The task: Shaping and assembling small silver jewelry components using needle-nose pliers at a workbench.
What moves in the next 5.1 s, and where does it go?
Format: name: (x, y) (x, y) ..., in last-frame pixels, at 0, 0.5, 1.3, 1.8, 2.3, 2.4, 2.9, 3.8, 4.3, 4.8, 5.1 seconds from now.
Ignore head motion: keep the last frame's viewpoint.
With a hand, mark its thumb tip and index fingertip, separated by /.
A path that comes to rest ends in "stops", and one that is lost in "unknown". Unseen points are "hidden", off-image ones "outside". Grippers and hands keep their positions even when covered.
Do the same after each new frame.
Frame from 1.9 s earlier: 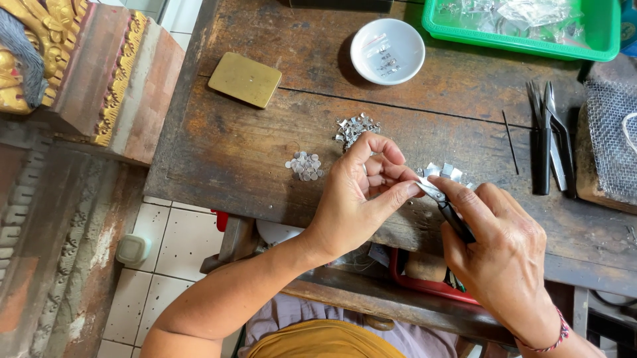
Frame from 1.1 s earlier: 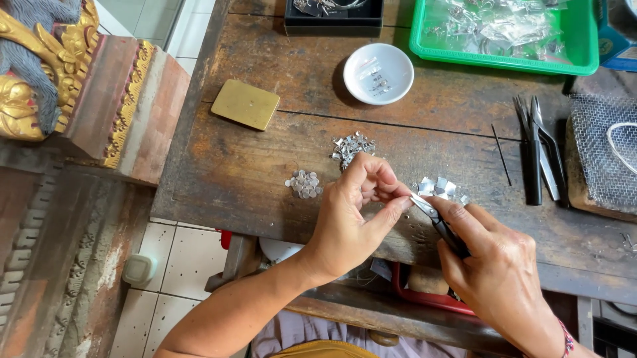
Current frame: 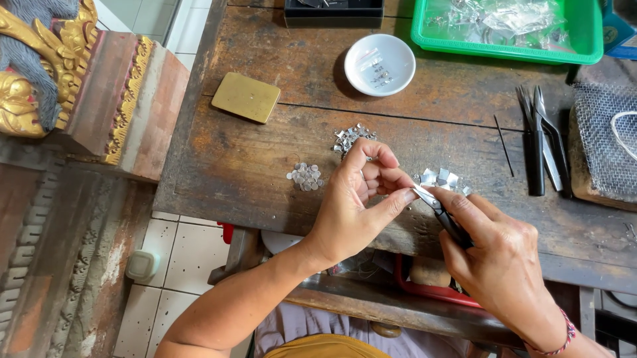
small black-handled cutting pliers: (444, 217) (447, 214) (445, 216) (444, 217) (445, 217) (446, 218) (446, 218) (445, 216) (464, 199) (460, 202) (457, 204)
left hand: (414, 194)/(390, 172) (414, 194)/(394, 170) (413, 194)/(391, 172) (412, 196)/(391, 171) (408, 193)/(391, 172) (408, 192)/(393, 172) (414, 196)/(395, 166) (413, 190)/(390, 168) (400, 182)/(392, 163) (411, 189)/(412, 175) (410, 188)/(409, 169)
right hand: (454, 232)/(430, 190) (454, 225)/(432, 187) (452, 229)/(431, 193) (454, 227)/(431, 190) (455, 231)/(431, 192) (454, 232)/(431, 192) (454, 229)/(433, 190) (455, 231)/(431, 190) (469, 217)/(456, 176) (467, 217)/(451, 179) (465, 219)/(444, 178)

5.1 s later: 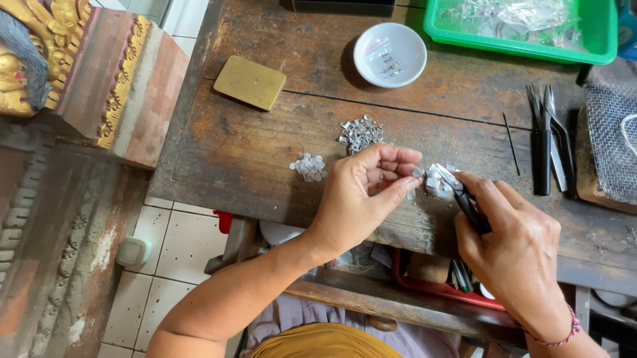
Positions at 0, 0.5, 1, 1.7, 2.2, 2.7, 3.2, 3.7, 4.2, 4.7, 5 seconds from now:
small black-handled cutting pliers: (464, 200) (452, 207) (450, 210) (452, 214) (455, 211) (457, 208) (451, 209) stops
small silver disc: (417, 172) (420, 178) (420, 183) (422, 184) (423, 181) (422, 176) (421, 178) stops
left hand: (419, 182)/(418, 162) (421, 186)/(418, 171) (423, 189)/(412, 177) (424, 192)/(412, 178) (420, 185)/(414, 174) (417, 179)/(421, 169) (420, 186)/(409, 161) stops
right hand: (471, 216)/(452, 174) (459, 216)/(441, 179) (459, 219)/(440, 182) (462, 227)/(439, 187) (465, 224)/(444, 183) (466, 218)/(445, 180) (461, 217)/(439, 178) (461, 218)/(441, 178) (460, 219)/(440, 178) stops

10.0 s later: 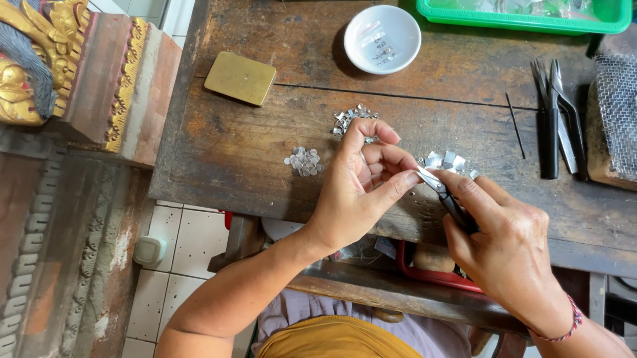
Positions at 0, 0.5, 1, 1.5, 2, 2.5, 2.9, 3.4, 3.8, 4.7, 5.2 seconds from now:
small black-handled cutting pliers: (449, 201) (448, 201) (449, 201) (449, 200) (449, 201) (459, 192) (478, 173) (472, 180) (467, 181) (467, 182) (496, 171)
left hand: (418, 176)/(392, 149) (418, 178)/(391, 150) (418, 178)/(390, 150) (415, 176)/(388, 150) (415, 175)/(389, 151) (410, 169)/(389, 146) (403, 167)/(388, 149) (421, 185)/(412, 166) (415, 178)/(421, 158) (411, 174)/(415, 155) (425, 191)/(419, 176)
right hand: (457, 215)/(435, 173) (456, 213)/(436, 170) (456, 213)/(435, 168) (456, 214)/(435, 169) (457, 216)/(437, 170) (469, 209)/(446, 163) (481, 190)/(473, 151) (471, 183)/(464, 153) (473, 190)/(455, 155) (473, 191)/(455, 158) (495, 176)/(491, 144)

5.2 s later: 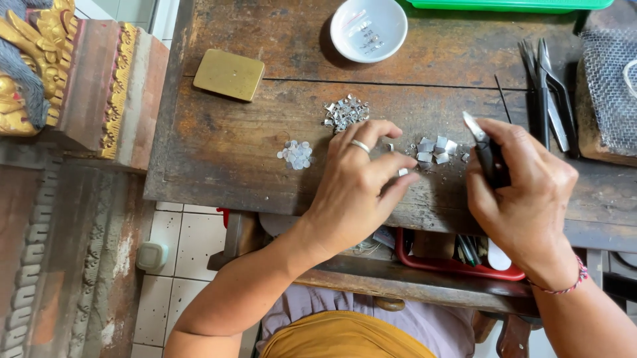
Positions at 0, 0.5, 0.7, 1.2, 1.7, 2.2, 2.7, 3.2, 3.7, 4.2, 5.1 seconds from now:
small black-handled cutting pliers: (486, 152) (478, 157) (475, 156) (470, 158) (470, 158) (467, 159) (424, 214) (381, 282) (365, 276) (362, 271) hidden
small silver disc: hidden hidden hidden hidden (335, 193) (322, 162) hidden hidden hidden hidden hidden
left hand: (416, 176)/(409, 161) (415, 168)/(415, 169) (384, 161)/(388, 162) (339, 187)/(338, 174) (320, 206)/(329, 190) (335, 201)/(327, 165) (273, 189)/(271, 149) (247, 174)/(250, 144) (251, 167)/(253, 140) (279, 160)/(266, 127) (514, 276)/(490, 190)
right hand: (485, 157)/(479, 125) (481, 167)/(470, 126) (473, 168)/(466, 133) (463, 169)/(457, 133) (465, 155)/(460, 133) (464, 160)/(457, 131) (433, 201)/(410, 177) (376, 277)/(353, 257) (370, 266)/(351, 249) (376, 266)/(352, 247) (437, 194)/(430, 164)

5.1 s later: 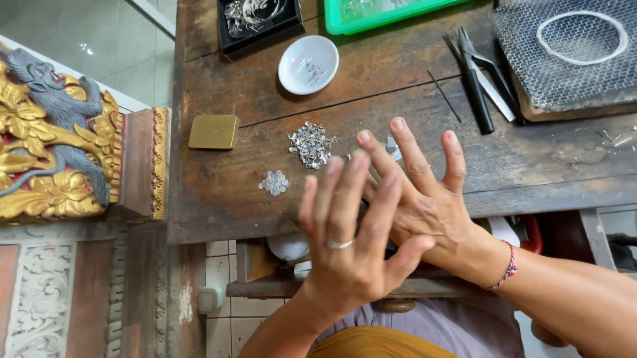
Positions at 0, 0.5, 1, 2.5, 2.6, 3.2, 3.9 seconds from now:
left hand: (425, 245)/(386, 175) (430, 235)/(398, 173) (409, 229)/(393, 189) (335, 206)/(325, 147) (345, 214)/(344, 149) (378, 236)/(380, 174) (402, 246)/(417, 166)
right hand: (370, 188)/(356, 164) (379, 184)/(341, 150) (375, 189)/(345, 163) (363, 194)/(346, 148) (358, 195)/(350, 149) (365, 182)/(362, 148) (365, 183)/(347, 140)

